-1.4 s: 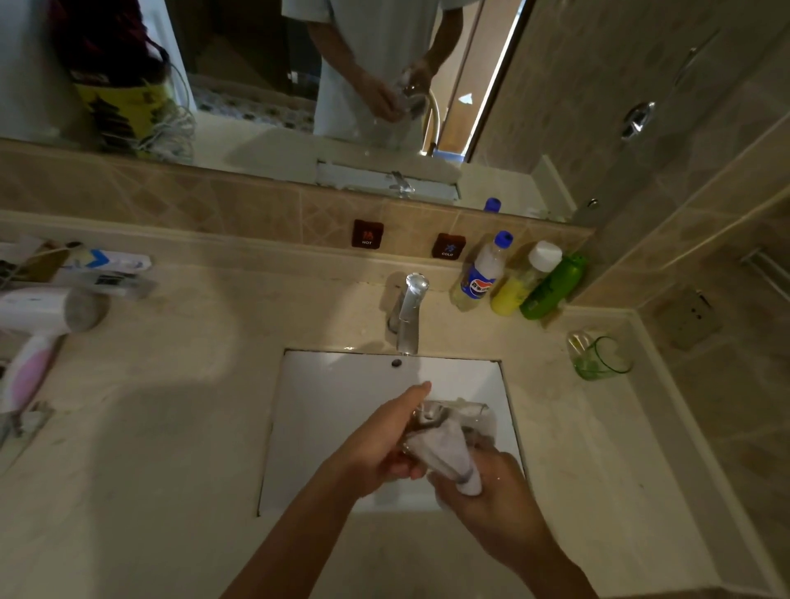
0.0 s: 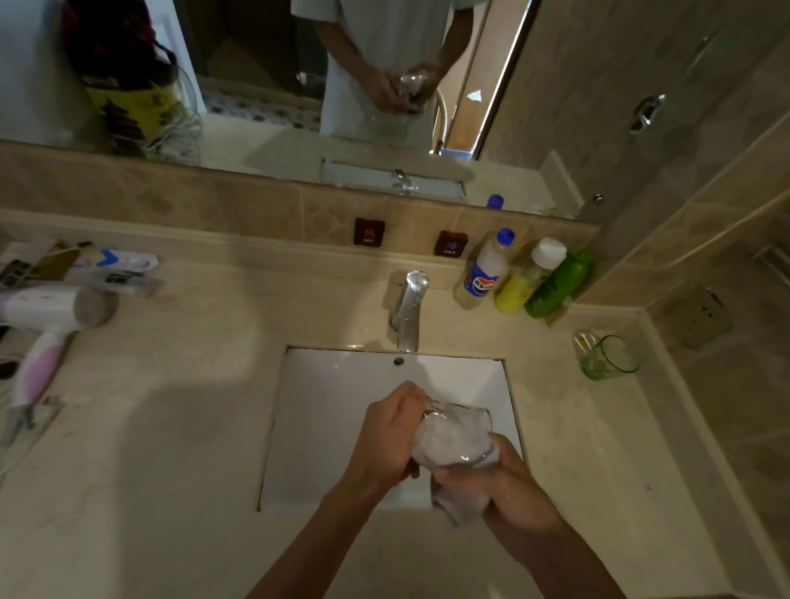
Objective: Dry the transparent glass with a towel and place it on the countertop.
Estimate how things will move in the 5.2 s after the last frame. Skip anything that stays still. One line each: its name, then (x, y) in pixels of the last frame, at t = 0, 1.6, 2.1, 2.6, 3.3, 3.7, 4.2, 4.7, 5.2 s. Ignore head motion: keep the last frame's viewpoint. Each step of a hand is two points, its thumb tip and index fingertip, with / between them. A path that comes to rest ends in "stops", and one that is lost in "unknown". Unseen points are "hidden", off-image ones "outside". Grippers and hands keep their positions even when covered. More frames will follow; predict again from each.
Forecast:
transparent drinking glass: (452, 433) (417, 463) (428, 470) (410, 457) (410, 465) (400, 521) (416, 456) (419, 422) (409, 412)
small pale gray towel: (457, 463) (432, 468) (433, 502) (421, 497) (406, 489) (428, 520) (482, 410) (446, 400) (449, 410)
left hand: (414, 391)/(417, 424) (421, 427)/(436, 450) (428, 465)/(421, 435) (419, 424)/(412, 447) (407, 428)/(410, 455) (439, 442)/(436, 447) (424, 387)/(442, 405) (435, 365)/(462, 385) (410, 351)/(419, 369)
right hand: (427, 491)/(418, 458) (421, 524)/(397, 493) (400, 511)/(393, 489) unknown

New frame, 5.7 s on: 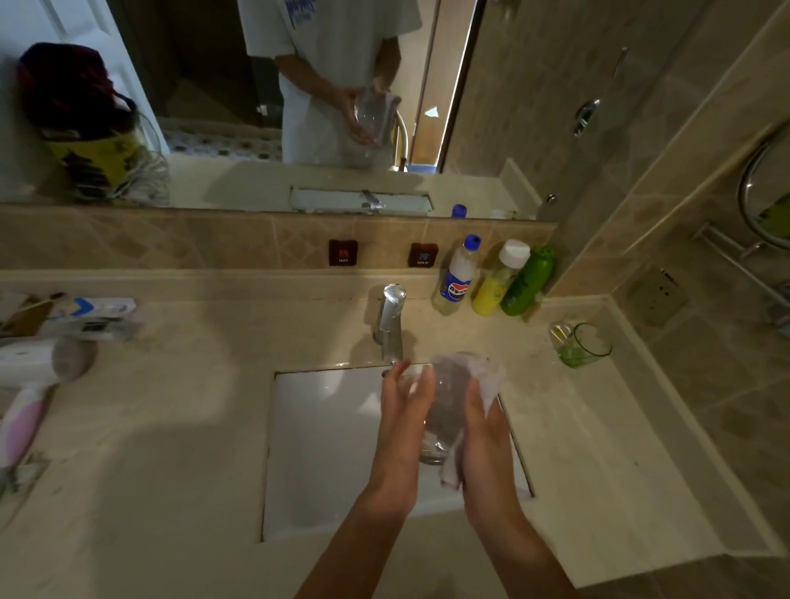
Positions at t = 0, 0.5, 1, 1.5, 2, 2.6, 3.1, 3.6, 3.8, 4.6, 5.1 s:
transparent drinking glass: (427, 417) (451, 416) (419, 398) (420, 390) (440, 402) (481, 448) (495, 480) (506, 489) (503, 487) (503, 446) (444, 420)
small pale gray towel: (464, 401) (476, 398) (446, 455) (446, 460) (473, 464) (581, 425) (557, 429) (549, 438) (555, 427) stops
left hand: (439, 370)/(422, 354) (468, 399)/(447, 377) (428, 393)/(400, 367) (444, 397)/(401, 363) (452, 404)/(413, 376) (455, 429)/(476, 426) (491, 466)/(482, 452) (518, 460)/(485, 455) (520, 450)/(464, 448) (393, 450)/(415, 449) (289, 415)/(256, 389)
right hand: (475, 378)/(447, 372) (488, 371)/(454, 378) (469, 406)/(415, 416) (480, 407)/(427, 406) (524, 414)/(482, 409) (622, 390)/(597, 395) (542, 415)/(553, 409) (546, 408)/(543, 418) (565, 446)/(524, 445) (507, 475)/(488, 425) (435, 428)/(440, 411)

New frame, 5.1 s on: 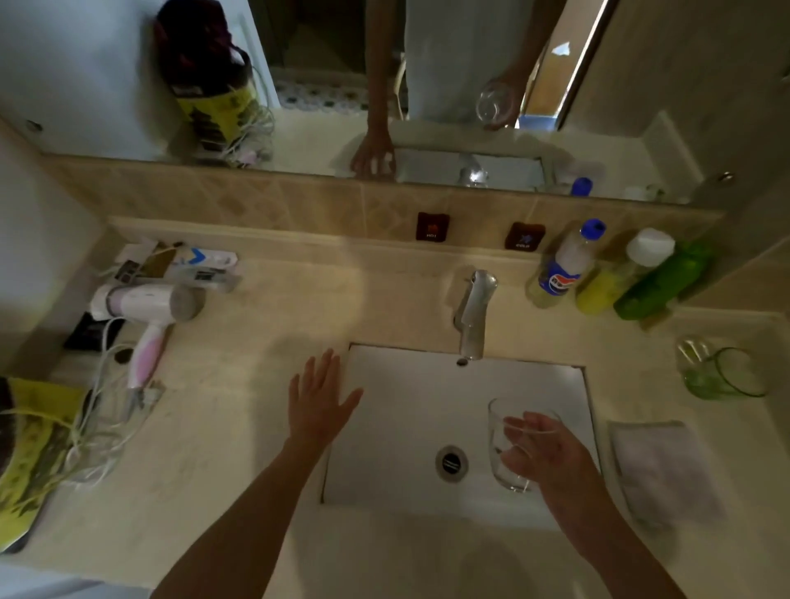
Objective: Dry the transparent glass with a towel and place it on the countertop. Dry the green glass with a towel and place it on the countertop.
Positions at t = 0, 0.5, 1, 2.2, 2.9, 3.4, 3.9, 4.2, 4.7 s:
transparent drinking glass: (521, 442) (449, 397) (361, 309) (278, 278) (293, 275) stops
left hand: (359, 390)/(331, 356) (344, 376)/(336, 347) (345, 380)/(336, 352) (345, 379)/(338, 351) (345, 380)/(337, 351) (345, 379)/(337, 352) (335, 368)/(331, 356) (396, 469)/(399, 472) (456, 520)/(446, 537)
right hand: (509, 451)/(518, 428) (428, 419)/(452, 385) (340, 326)/(363, 292) (271, 304)/(283, 267) (280, 297)/(299, 260) (303, 308)/(329, 278) (417, 357)/(418, 358) (548, 470)/(540, 465) (700, 475)/(718, 467)

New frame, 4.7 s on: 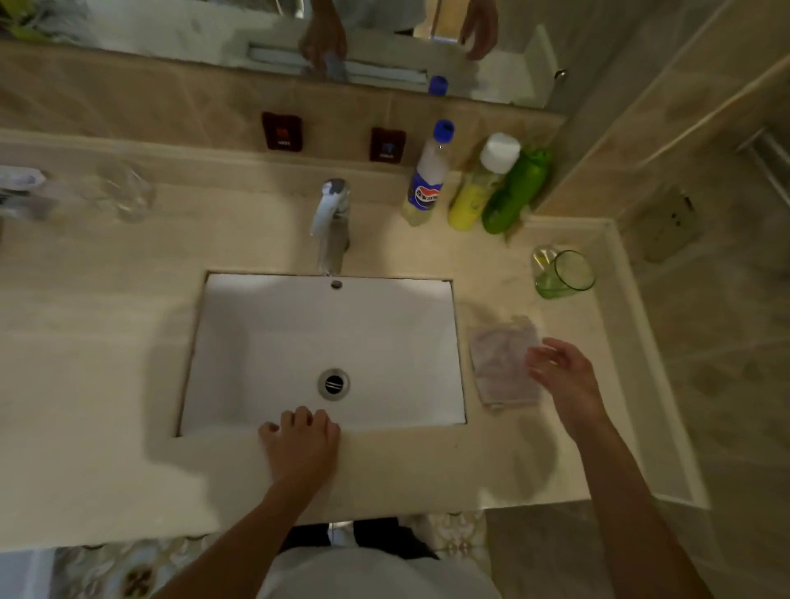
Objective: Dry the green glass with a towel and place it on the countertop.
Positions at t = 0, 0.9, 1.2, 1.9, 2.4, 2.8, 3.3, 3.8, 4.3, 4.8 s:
small pale gray towel: (505, 364) (505, 364) (505, 364) (505, 364) (505, 364) (505, 364) (515, 359) (519, 358) (484, 382) (438, 347)
green drinking glass: (563, 274) (569, 273) (580, 286) (463, 381) (407, 407) (385, 406) (373, 417) (365, 414) (429, 393) (425, 394)
left hand: (324, 432)/(317, 448) (327, 429)/(317, 442) (326, 431)/(318, 444) (330, 400)/(342, 408) (400, 434)/(386, 393) (429, 428)/(375, 379) (418, 435)/(364, 389) (408, 433)/(362, 386) (444, 391)/(432, 376) (442, 373)/(455, 371)
right hand: (524, 357)/(541, 350) (538, 283)/(575, 274) (549, 300)/(586, 285) (444, 415)/(462, 367) (431, 393)/(410, 393) (449, 387)/(430, 401) (475, 354)/(486, 358) (530, 364)/(524, 360) (507, 359)/(497, 343) (460, 363)/(454, 307)

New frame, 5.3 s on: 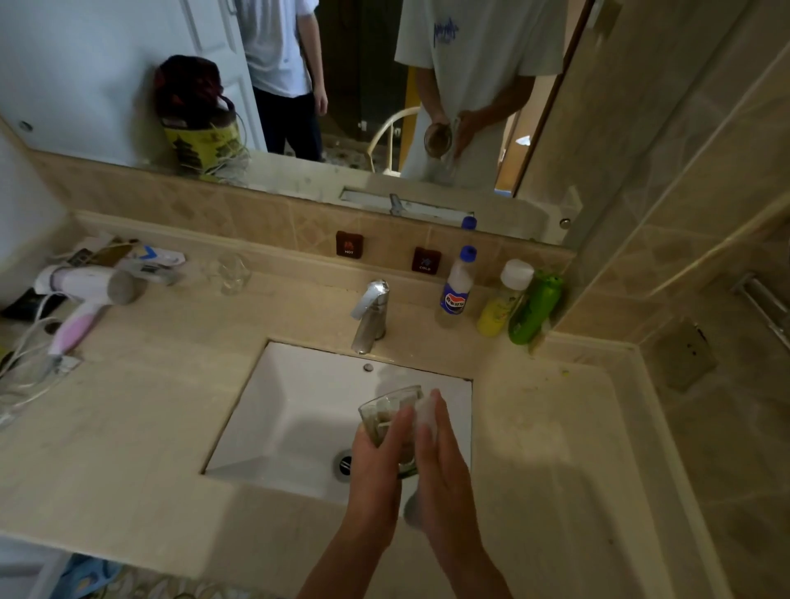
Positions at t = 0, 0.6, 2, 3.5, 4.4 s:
small pale gray towel: (425, 432) (451, 448) (452, 448) (441, 452) (424, 456)
green drinking glass: (393, 432) (419, 436) (418, 457) (408, 471) (392, 457)
left hand: (414, 407)/(418, 411) (429, 416)/(436, 412) (426, 435)/(411, 404) (380, 427)/(420, 435) (408, 430)/(396, 425)
right hand: (415, 422)/(426, 388) (459, 400)/(437, 379) (467, 402)/(429, 401) (452, 413)/(414, 399) (421, 455)/(439, 403)

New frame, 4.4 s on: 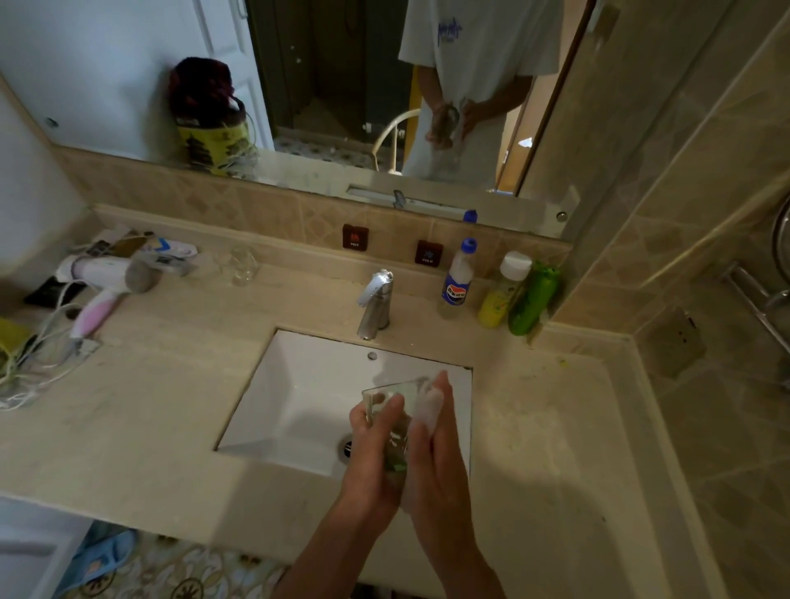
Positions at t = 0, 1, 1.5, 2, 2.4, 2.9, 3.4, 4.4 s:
small pale gray towel: (425, 414) (461, 423) (452, 464) (444, 501) (449, 493) (440, 496) (425, 469) (437, 478)
green drinking glass: (395, 424) (426, 444) (406, 465) (426, 483) (429, 466) (436, 448) (424, 452) (430, 434)
left hand: (410, 396)/(400, 398) (440, 417)/(430, 422) (419, 415)/(433, 432) (472, 431)/(448, 474) (437, 396)/(445, 439) (429, 422)/(421, 427) (422, 407)/(419, 454) (424, 402)/(428, 410)
right hand: (422, 415)/(439, 373) (467, 377)/(444, 371) (429, 508)/(434, 436) (433, 540)/(420, 502) (428, 504)/(433, 508) (418, 493)/(416, 501) (414, 485)/(393, 465) (415, 487)/(414, 489)

